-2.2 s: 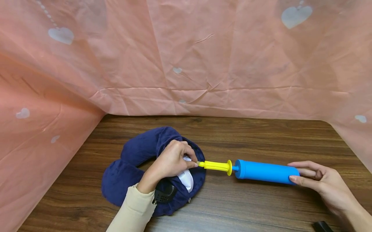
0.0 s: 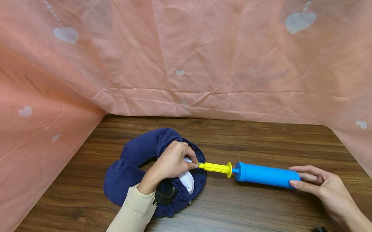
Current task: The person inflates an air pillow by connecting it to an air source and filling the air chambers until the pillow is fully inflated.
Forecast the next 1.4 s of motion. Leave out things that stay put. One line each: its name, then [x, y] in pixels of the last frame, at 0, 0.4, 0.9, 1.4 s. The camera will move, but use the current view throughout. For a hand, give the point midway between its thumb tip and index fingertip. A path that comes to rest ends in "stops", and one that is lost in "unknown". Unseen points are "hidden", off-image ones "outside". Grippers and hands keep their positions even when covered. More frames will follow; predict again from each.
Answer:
blue and yellow hand air pump: [249, 173] [246, 173] [263, 175] [281, 177]
right hand: [292, 174] [285, 174] [310, 177] [335, 179]

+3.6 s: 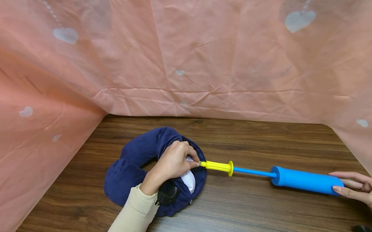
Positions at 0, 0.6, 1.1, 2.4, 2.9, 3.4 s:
blue and yellow hand air pump: [263, 174] [256, 172] [249, 173] [249, 173] [253, 174] hidden
left hand: [202, 164] [203, 165] [205, 166] [206, 168] [210, 171] unknown

